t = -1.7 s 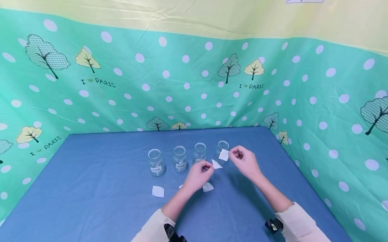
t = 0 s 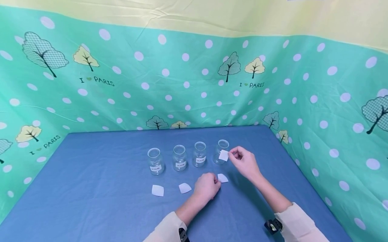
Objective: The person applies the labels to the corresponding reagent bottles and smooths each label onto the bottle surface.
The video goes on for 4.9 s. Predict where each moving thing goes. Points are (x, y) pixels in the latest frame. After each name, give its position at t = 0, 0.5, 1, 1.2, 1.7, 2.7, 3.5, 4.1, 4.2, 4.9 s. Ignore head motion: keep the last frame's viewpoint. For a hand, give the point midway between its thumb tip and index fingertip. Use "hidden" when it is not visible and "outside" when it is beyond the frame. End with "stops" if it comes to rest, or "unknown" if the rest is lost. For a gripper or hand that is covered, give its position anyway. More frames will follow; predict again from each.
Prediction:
white adhesive label: (224, 155) (223, 157) (221, 159) (220, 160) (216, 163) (217, 162) (224, 161) stops
left hand: (215, 187) (216, 181) (212, 169) (212, 168) (212, 163) (210, 163) (218, 163) stops
right hand: (228, 155) (228, 156) (225, 158) (222, 160) (216, 167) (220, 163) (227, 162) (226, 160) stops

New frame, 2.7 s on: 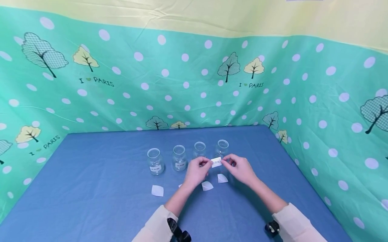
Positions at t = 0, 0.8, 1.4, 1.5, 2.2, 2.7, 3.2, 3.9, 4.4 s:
white adhesive label: (216, 162) (224, 161) (224, 159) stops
left hand: (210, 163) (218, 163) (218, 162) (218, 161) (217, 160) (214, 156) stops
right hand: (220, 163) (227, 162) (226, 160) (226, 159) (226, 158) stops

